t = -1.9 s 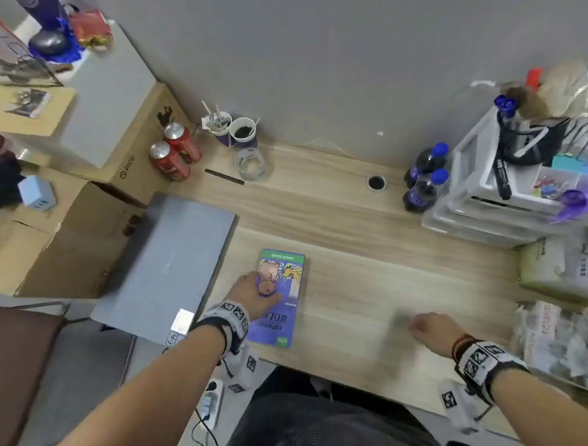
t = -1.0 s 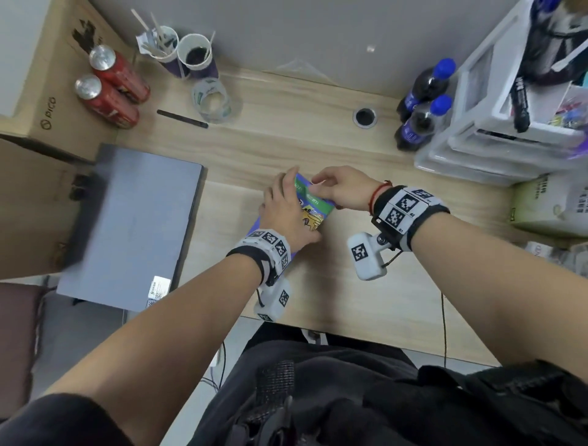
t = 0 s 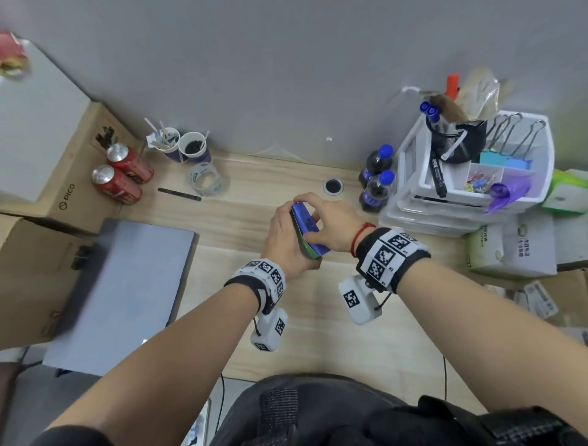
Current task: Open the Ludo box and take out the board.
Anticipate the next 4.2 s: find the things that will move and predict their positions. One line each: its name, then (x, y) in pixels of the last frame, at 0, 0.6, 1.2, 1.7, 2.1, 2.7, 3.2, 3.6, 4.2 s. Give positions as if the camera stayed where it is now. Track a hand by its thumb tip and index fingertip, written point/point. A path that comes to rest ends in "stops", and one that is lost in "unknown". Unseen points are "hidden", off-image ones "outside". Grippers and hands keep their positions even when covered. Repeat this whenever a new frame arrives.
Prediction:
purple and green Ludo box: (308, 231) (309, 235) (296, 237) (287, 239) (297, 255) (306, 218) (295, 213) (298, 214) (281, 226)
folding Ludo board: hidden hidden (313, 235) (319, 234) hidden hidden hidden hidden (330, 228)
left hand: (324, 258)/(298, 207) (321, 268)/(302, 206) (318, 267)/(302, 210) (322, 267)/(307, 208) (320, 279)/(286, 216) (251, 180)/(281, 210) (262, 184)/(273, 201) (256, 186)/(262, 203) (317, 258)/(311, 197)
right hand: (306, 236)/(297, 200) (305, 237)/(303, 208) (319, 225)/(323, 223) (316, 236)/(323, 233) (322, 246)/(327, 251) (356, 231)/(352, 228) (340, 219)/(340, 209) (343, 216)/(343, 210) (321, 221)/(324, 221)

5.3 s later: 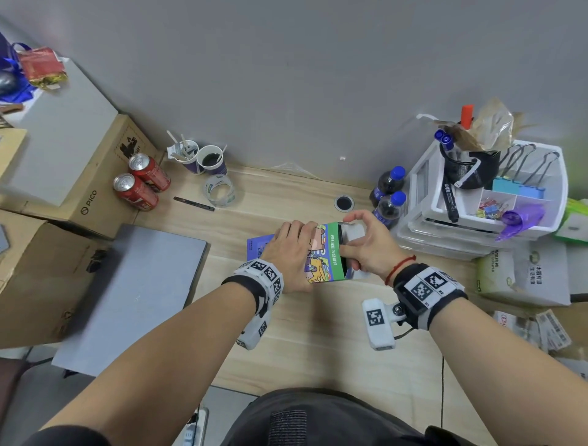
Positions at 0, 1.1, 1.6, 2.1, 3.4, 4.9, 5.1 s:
purple and green Ludo box: (300, 253) (283, 247) (281, 245) (291, 249) (307, 243) (299, 253) (298, 253)
folding Ludo board: (345, 250) hidden hidden hidden hidden (329, 252) (329, 252)
left hand: (320, 280)/(310, 229) (297, 276)/(308, 222) (292, 277)/(313, 220) (296, 280)/(311, 222) (288, 285)/(275, 206) (314, 284)/(309, 229) (314, 286)/(309, 230)
right hand: (339, 251)/(346, 225) (336, 257)/(332, 250) (332, 256)/(330, 255) (339, 254)/(338, 257) (351, 247)/(350, 247) (320, 252)/(338, 253) (320, 253)/(338, 253)

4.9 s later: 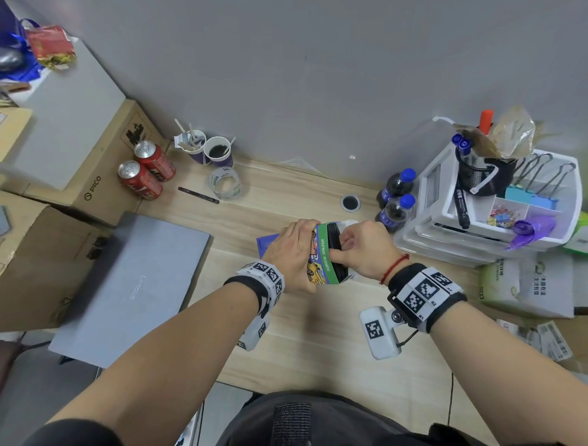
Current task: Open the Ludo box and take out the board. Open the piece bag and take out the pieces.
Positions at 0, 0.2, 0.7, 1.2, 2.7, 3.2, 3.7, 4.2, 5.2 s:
purple and green Ludo box: (305, 251) (304, 251) (293, 246) (301, 251) (232, 268) stops
folding Ludo board: (337, 252) (336, 252) (332, 245) (333, 251) (337, 278) (347, 269) (352, 277) (350, 291) (362, 283)
small clear plastic bag: hidden hidden hidden hidden hidden hidden (325, 305) (329, 316) (398, 283)
bunch of colored Ludo pieces: hidden hidden hidden hidden hidden hidden (325, 303) (328, 317) (399, 284)
left hand: (319, 284)/(317, 227) (319, 286)/(317, 229) (315, 278)/(310, 218) (314, 282)/(312, 227) (311, 265)/(291, 235) (351, 267)/(341, 262) (326, 267)/(328, 277) (312, 285)/(311, 278) (297, 292)/(325, 282)
right hand: (328, 252)/(346, 254) (328, 253)/(345, 254) (323, 243)/(339, 249) (325, 252)/(342, 255) (360, 261)/(356, 266) (354, 252)/(341, 255) (366, 265)/(354, 267) (374, 292)/(382, 273) (384, 287)/(380, 285)

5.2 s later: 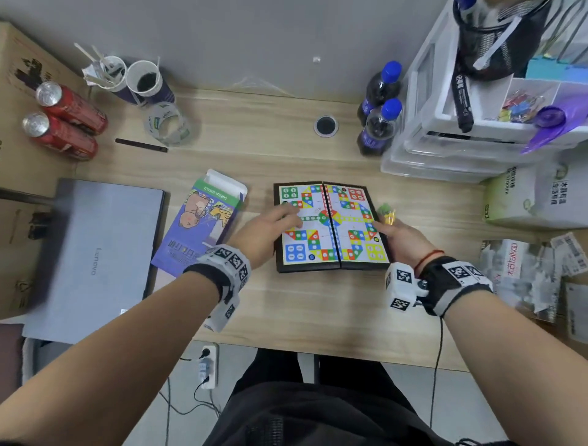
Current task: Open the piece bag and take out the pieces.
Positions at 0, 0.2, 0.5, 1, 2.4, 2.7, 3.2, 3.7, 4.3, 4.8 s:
folding Ludo board: (331, 225) (325, 228) (319, 232) stops
small clear plastic bag: (387, 215) (373, 216) (373, 230) (341, 220) (323, 199) (326, 198) (324, 201) (327, 200) stops
bunch of colored Ludo pieces: (388, 216) (373, 218) (373, 232) (340, 220) hidden hidden hidden hidden hidden hidden
left hand: (269, 242)/(299, 226) (259, 251)/(297, 236) (264, 252)/(303, 237) (315, 247)/(319, 196) (325, 191)/(326, 197) (321, 194)/(324, 193) (327, 192)/(328, 193) (324, 193)/(327, 194) (323, 205)/(327, 193) (329, 208)/(329, 198)
right hand: (370, 223)/(367, 220) (364, 239)/(378, 233) (361, 247)/(374, 245) (349, 225)/(353, 226) (322, 203)/(326, 201) (320, 204)/(326, 201) (320, 209)/(326, 201) (329, 200)/(327, 199) stops

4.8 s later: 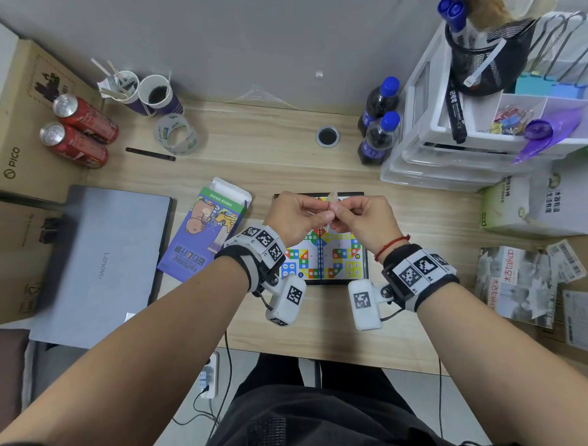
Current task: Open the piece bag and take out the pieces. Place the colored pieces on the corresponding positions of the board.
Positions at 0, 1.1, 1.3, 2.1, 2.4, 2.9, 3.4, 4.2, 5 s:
small clear plastic bag: (332, 207) (326, 212) (325, 210) (327, 207) (328, 210) (325, 217) (322, 222) (328, 225) (364, 204)
bunch of colored Ludo pieces: hidden hidden hidden hidden hidden (326, 219) (320, 223) (330, 226) (312, 229)
left hand: (331, 215)/(331, 205) (331, 221)/(328, 217) (330, 217)/(327, 214) (330, 214)/(329, 211) (328, 217)/(329, 214) (322, 216)/(311, 212) (313, 217)/(325, 215) (311, 208)/(328, 216) (314, 206)/(323, 215)
right hand: (332, 204)/(329, 209) (330, 208)/(326, 214) (332, 206)/(327, 212) (335, 204)/(329, 206) (332, 207)/(328, 207) (337, 213)/(335, 216) (315, 234)/(321, 209) (331, 238)/(323, 216) (365, 216)/(370, 194)

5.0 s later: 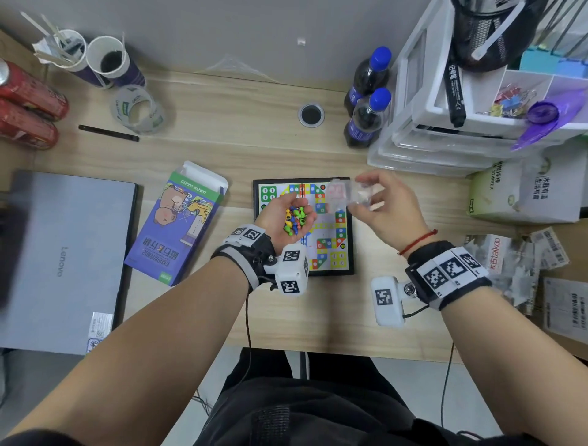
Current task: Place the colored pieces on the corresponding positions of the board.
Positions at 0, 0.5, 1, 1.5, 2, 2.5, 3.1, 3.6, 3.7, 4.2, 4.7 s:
small clear plastic bag: (351, 192) (371, 208) (387, 221) stops
bunch of colored Ludo pieces: (295, 220) (300, 227) (297, 233) (286, 238) (267, 249) hidden hidden hidden hidden hidden hidden
green Ludo piece: hidden hidden (310, 216) (298, 223) (316, 207) (292, 192) (260, 189) stops
left hand: (296, 193)/(306, 204) (305, 206)/(319, 212) (303, 211)/(317, 211) (291, 218)/(305, 219) (272, 226)/(284, 231) (263, 214)/(274, 228) (256, 206)/(264, 221) (258, 207)/(267, 221) (257, 206)/(267, 219) stops
right hand: (352, 206)/(357, 182) (333, 212)/(338, 200) (312, 220)/(313, 218) (297, 227)/(298, 223) (314, 212)/(317, 208) (293, 198)/(295, 195) (262, 193)/(260, 190) (281, 189)/(276, 187) (278, 190)/(275, 187) (269, 190)/(269, 184) (279, 188)/(275, 186)

